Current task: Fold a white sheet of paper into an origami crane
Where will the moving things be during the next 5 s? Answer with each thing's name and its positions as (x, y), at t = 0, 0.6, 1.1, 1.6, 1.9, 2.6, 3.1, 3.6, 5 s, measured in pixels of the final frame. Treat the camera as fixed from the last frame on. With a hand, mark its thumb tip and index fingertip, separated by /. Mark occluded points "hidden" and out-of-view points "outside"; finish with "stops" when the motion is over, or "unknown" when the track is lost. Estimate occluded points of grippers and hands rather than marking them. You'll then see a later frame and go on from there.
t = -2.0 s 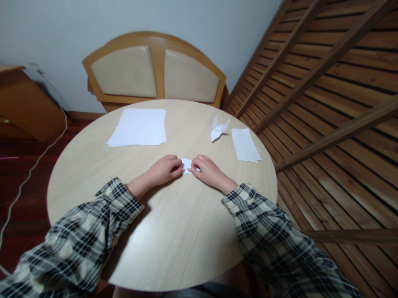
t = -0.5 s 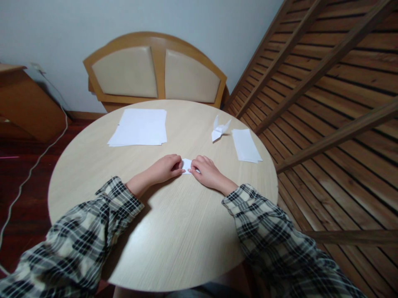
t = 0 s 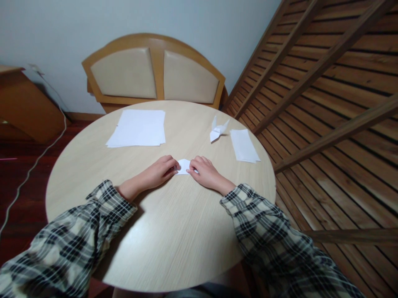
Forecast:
left hand: (176, 170)/(178, 171) (186, 169)/(179, 169) (184, 170)/(178, 169) (185, 170)/(178, 169) (183, 169)/(179, 169) (184, 171)/(179, 170) (181, 171)/(179, 170) (178, 168)/(181, 168) (182, 172)/(187, 170)
right hand: (188, 170)/(191, 171) (190, 168)/(191, 171) (195, 169)/(189, 168) (189, 168)/(190, 166) (186, 170)/(188, 166) (189, 170)/(189, 167) (191, 170)/(189, 167) (197, 165)/(187, 164) (188, 180)/(186, 175)

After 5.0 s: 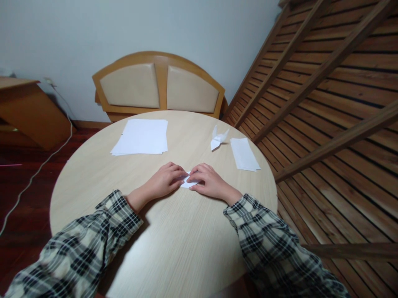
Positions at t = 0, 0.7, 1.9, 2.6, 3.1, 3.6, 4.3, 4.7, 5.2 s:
left hand: (183, 180)/(189, 179) (186, 188)/(186, 181) (186, 184)/(185, 181) (186, 185)/(187, 184) (184, 179)/(182, 179) stops
right hand: (190, 188)/(187, 183) (189, 188)/(188, 182) (192, 185)/(191, 181) (193, 182)/(192, 182) (192, 181)/(193, 181) (191, 179)/(195, 182) stops

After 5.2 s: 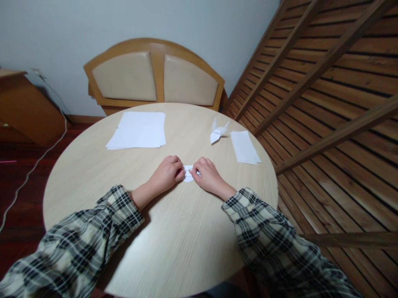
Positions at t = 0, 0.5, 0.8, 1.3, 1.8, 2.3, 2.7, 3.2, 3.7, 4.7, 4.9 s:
left hand: (185, 171)/(182, 174) (184, 171)/(182, 174) (184, 171)/(182, 170) (185, 171)/(185, 171) (181, 172)/(186, 173) (175, 174)/(183, 175) (184, 175)/(183, 175) (186, 174)/(183, 171) (181, 174)/(183, 172) (179, 175)/(184, 172) (175, 176)/(184, 172)
right hand: (192, 170)/(193, 174) (192, 170)/(193, 174) (192, 170)/(193, 173) (192, 170)/(192, 170) (196, 171)/(191, 171) (202, 172)/(192, 173) (196, 171)/(192, 172) (190, 173)/(191, 170) (192, 174)/(192, 170) (198, 175)/(193, 171) (200, 175)/(194, 172)

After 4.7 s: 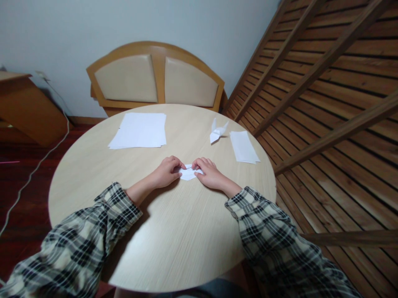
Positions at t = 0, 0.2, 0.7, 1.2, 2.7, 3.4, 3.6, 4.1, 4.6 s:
left hand: (179, 173)/(184, 171) (175, 174)/(184, 171) (170, 176)/(183, 169) (180, 176)/(185, 173) (185, 176)/(184, 174) (184, 175)/(182, 174) (186, 177)/(185, 173) (186, 171)/(181, 176) (188, 175)/(183, 177)
right hand: (197, 173)/(193, 170) (199, 174)/(194, 170) (204, 174)/(196, 169) (201, 174)/(193, 172) (196, 172)/(192, 173) (191, 177)/(191, 174) (191, 173)/(192, 174) (196, 164)/(194, 168) (191, 169)/(193, 168)

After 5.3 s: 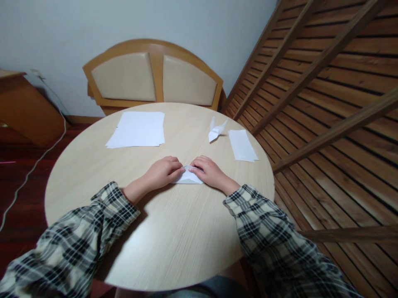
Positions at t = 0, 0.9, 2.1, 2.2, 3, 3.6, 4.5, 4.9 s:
left hand: (184, 170)/(180, 176) (191, 176)/(190, 173) (180, 177)/(184, 170) (181, 175)/(183, 171) (182, 170)/(181, 171) stops
right hand: (189, 169)/(190, 171) (197, 164)/(201, 170) (191, 175)/(190, 174) (191, 173)/(191, 174) (191, 169)/(194, 172) stops

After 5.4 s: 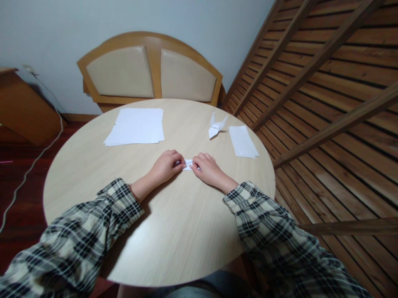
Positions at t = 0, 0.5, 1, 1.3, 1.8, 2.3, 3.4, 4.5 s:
left hand: (184, 165)/(183, 166) (184, 166)/(184, 166) (181, 166)/(184, 166) (176, 166)/(183, 167) (187, 168)/(185, 162) stops

